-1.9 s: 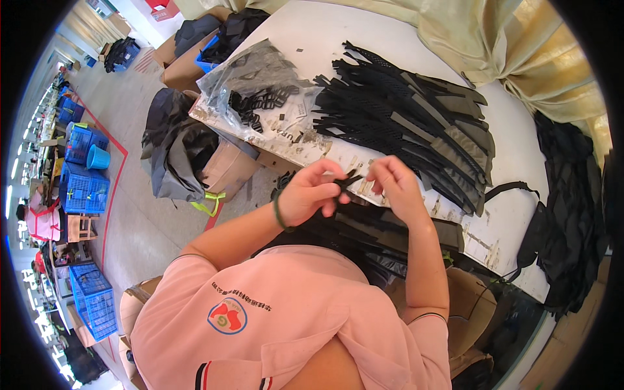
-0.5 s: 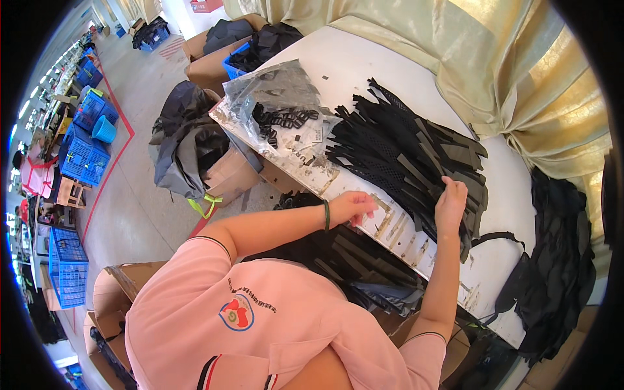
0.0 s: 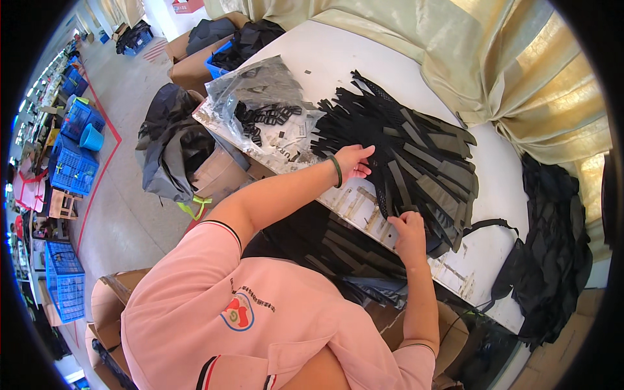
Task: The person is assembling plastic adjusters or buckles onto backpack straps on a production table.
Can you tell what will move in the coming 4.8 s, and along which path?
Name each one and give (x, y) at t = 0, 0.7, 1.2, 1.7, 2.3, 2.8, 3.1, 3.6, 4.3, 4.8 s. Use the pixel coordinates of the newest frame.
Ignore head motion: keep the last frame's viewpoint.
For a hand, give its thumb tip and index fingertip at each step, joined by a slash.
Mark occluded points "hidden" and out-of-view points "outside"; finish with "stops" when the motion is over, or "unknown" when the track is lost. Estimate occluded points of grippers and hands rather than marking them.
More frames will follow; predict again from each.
black and olive mesh backpack strap: (392, 190) (371, 206) (363, 198) (364, 210) (372, 222) (376, 222) (385, 232) (390, 243) stops
black plastic buckle: hidden hidden hidden hidden hidden (261, 140) (304, 157) (329, 182) (333, 182) (334, 183)
left hand: (374, 148)/(371, 155) (328, 161)/(322, 166) (333, 176)/(333, 164) (319, 173)/(318, 173) (300, 157)/(297, 157) (260, 142)/(261, 133) (306, 163)/(305, 157) (328, 186)/(328, 178) (326, 190)/(328, 182) (325, 187)/(329, 184)
right hand: (401, 231)/(395, 220) (394, 208)/(395, 194) (371, 193)/(373, 183) (371, 178)/(378, 164) (320, 188)/(320, 183) (323, 184)/(321, 183) (328, 186)/(324, 187) (339, 190)/(334, 191) (339, 191)/(334, 187) (339, 191)/(339, 186)

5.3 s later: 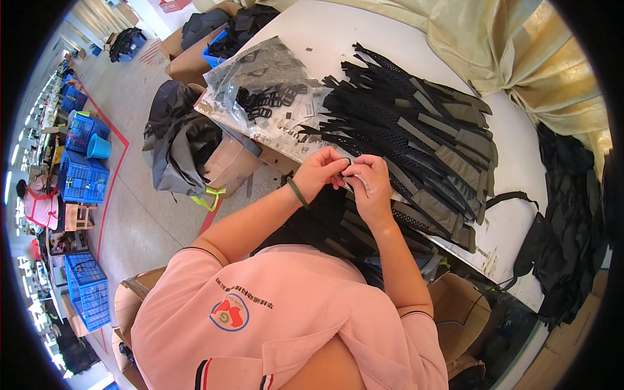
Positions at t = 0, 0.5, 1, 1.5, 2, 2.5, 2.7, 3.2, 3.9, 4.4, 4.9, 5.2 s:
black and olive mesh backpack strap: (406, 217) (402, 209) (403, 208) (406, 211) (407, 212) (412, 213) (415, 214) (383, 210) hidden hidden hidden hidden
black and olive mesh backpack strap: hidden hidden hidden hidden hidden hidden hidden hidden (376, 179) (402, 191) (402, 203) (402, 200)
black plastic buckle: (347, 164) (344, 169) (351, 172) (357, 177) (353, 180) (356, 179) (354, 179) hidden hidden hidden hidden hidden
left hand: (344, 161)/(344, 163) (342, 158)/(342, 162) (347, 164)/(346, 164) (350, 180)/(353, 173) (349, 195)/(353, 176) (349, 189)/(354, 177) (347, 188)/(352, 183) (351, 213)/(358, 202) (325, 170)/(328, 164) (327, 156)/(323, 153) (291, 116)/(288, 116) (290, 112)/(287, 91)
right hand: (353, 176)/(351, 173) (352, 178)/(350, 168) (351, 181)/(353, 185) (354, 185)/(357, 190) (356, 180)/(358, 188) (373, 168)/(366, 168) (365, 173)/(360, 171) (361, 181)/(359, 184) (388, 187)/(392, 178) (423, 201)/(427, 191) (343, 172)/(341, 163) (340, 172)/(340, 169)

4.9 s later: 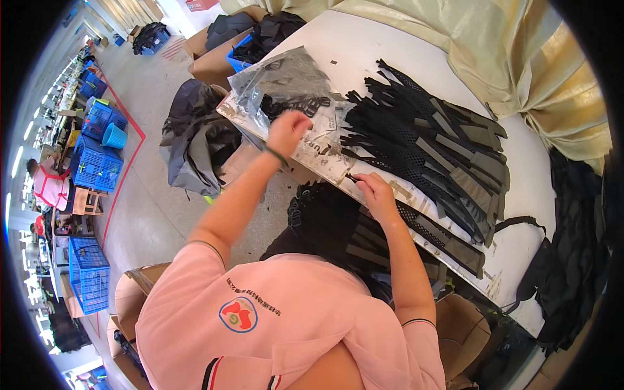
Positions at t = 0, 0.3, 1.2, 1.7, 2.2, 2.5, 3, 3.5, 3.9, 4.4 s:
black and olive mesh backpack strap: (413, 220) (414, 218) (425, 232) (430, 242) (428, 240) (426, 239) (425, 233) (424, 223) (424, 223) (403, 261)
black plastic buckle: hidden hidden (316, 118) (361, 188) (363, 191) (363, 191) (370, 185) (373, 191) (375, 197) (339, 210)
left hand: (312, 127)/(308, 126) (310, 123)/(308, 102) (315, 121)/(322, 118) (358, 188)/(361, 179) (360, 188)/(367, 185) (360, 188)/(368, 181) (366, 180)/(368, 181) (369, 186)/(368, 185) (372, 205)/(377, 192) (339, 219)/(340, 210)
right hand: (359, 186)/(357, 178) (356, 186)/(356, 183) (370, 177)/(366, 179) (371, 194)/(367, 197) (370, 197)/(366, 197) (368, 196)/(367, 192) (377, 192)/(378, 187) (372, 198)/(384, 193) (388, 189)/(389, 188) (405, 183)/(408, 179)

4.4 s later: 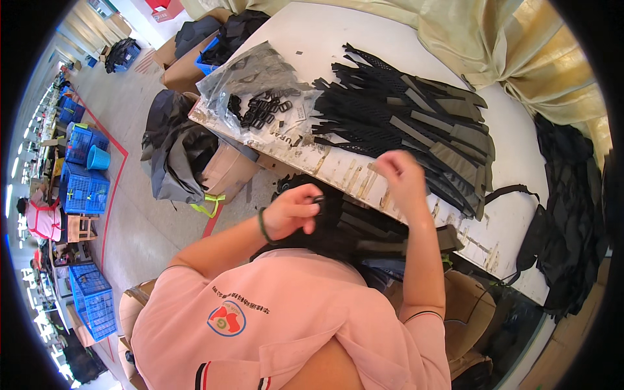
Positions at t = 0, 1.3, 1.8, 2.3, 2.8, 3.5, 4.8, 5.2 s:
black and olive mesh backpack strap: hidden (390, 183) (400, 199) (405, 202) (410, 215) (409, 219) stops
black plastic buckle: hidden hidden hidden (272, 115) (337, 163) (341, 162) (341, 152) (341, 154)
left hand: (318, 210)/(318, 201) (319, 147)/(316, 146) (290, 129)/(289, 122) (272, 122)/(273, 113) (332, 162)/(339, 155) (332, 166)/(339, 155) (331, 158)/(337, 147) (330, 158)/(338, 149)
right hand: (383, 165)/(385, 161) (409, 196)/(411, 188) (342, 169)/(340, 163) (343, 166)/(341, 166) (343, 168)/(338, 170) (351, 168)/(343, 168) (348, 160)/(344, 159) (344, 164)/(339, 159)

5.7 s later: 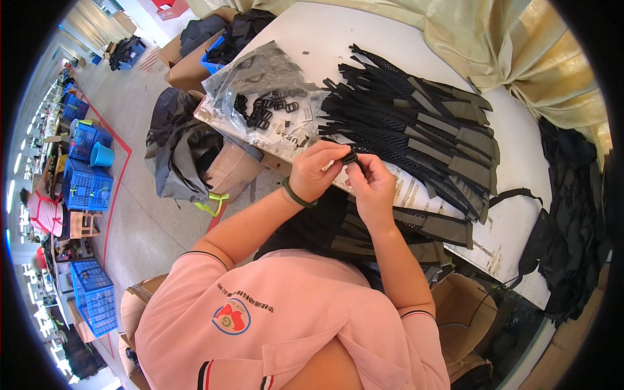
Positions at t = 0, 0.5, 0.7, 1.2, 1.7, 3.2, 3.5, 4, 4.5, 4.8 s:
black and olive mesh backpack strap: (409, 219) (410, 219) (410, 220) (413, 215) (411, 205) (358, 237) (358, 238) hidden hidden hidden
black and olive mesh backpack strap: hidden hidden hidden hidden hidden hidden hidden (394, 160) (424, 202) (405, 206)
black plastic buckle: (348, 157) (344, 158) (345, 158) (348, 161) (354, 170) hidden hidden hidden hidden hidden
left hand: (338, 161)/(347, 151) (336, 161)/(344, 151) (336, 159)/(344, 150) (343, 157)/(347, 156) (351, 159)/(349, 159) (294, 207)/(285, 193) (338, 187)/(337, 187) (363, 149)/(370, 140) (340, 161)/(334, 160) (328, 151)/(325, 152)
right hand: (350, 165)/(347, 163) (348, 169)/(343, 163) (348, 167)/(346, 160) (351, 172)/(352, 165) (353, 180)/(363, 171) (420, 156)/(423, 144) (412, 149)/(416, 133) (398, 159)/(402, 154) (381, 180)/(384, 167) (338, 176)/(339, 162)

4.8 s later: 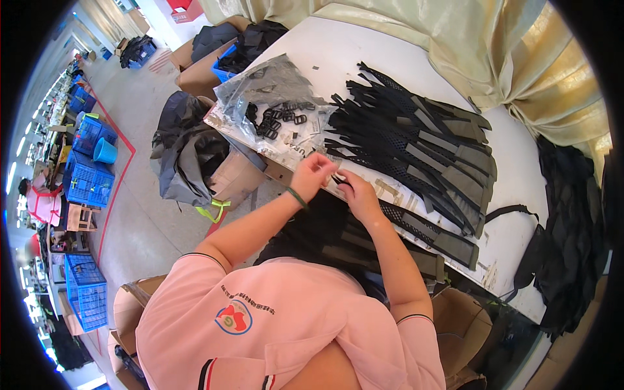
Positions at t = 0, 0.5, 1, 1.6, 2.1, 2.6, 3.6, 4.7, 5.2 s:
black and olive mesh backpack strap: (404, 218) (406, 218) (411, 224) (415, 229) (412, 227) (414, 227) (414, 231) (417, 217) (417, 218)
black plastic buckle: (300, 119) (297, 116) (343, 172) (347, 185) (345, 182) (348, 185) (351, 185) (363, 193) (365, 189)
left hand: (332, 163)/(329, 164) (301, 121)/(298, 116) (337, 164)/(342, 169) (344, 173)/(347, 179) (343, 172)/(346, 178) (346, 174)/(347, 181) (349, 173)/(352, 178) (362, 187)/(362, 181) (365, 199)/(366, 185)
right hand: (340, 188)/(341, 174) (344, 182)/(343, 179) (354, 181)/(350, 178) (353, 195)/(353, 193) (353, 194)/(357, 194) (356, 195)/(360, 195) (358, 191)/(357, 183) (365, 194)/(378, 190) (370, 188)/(382, 186)

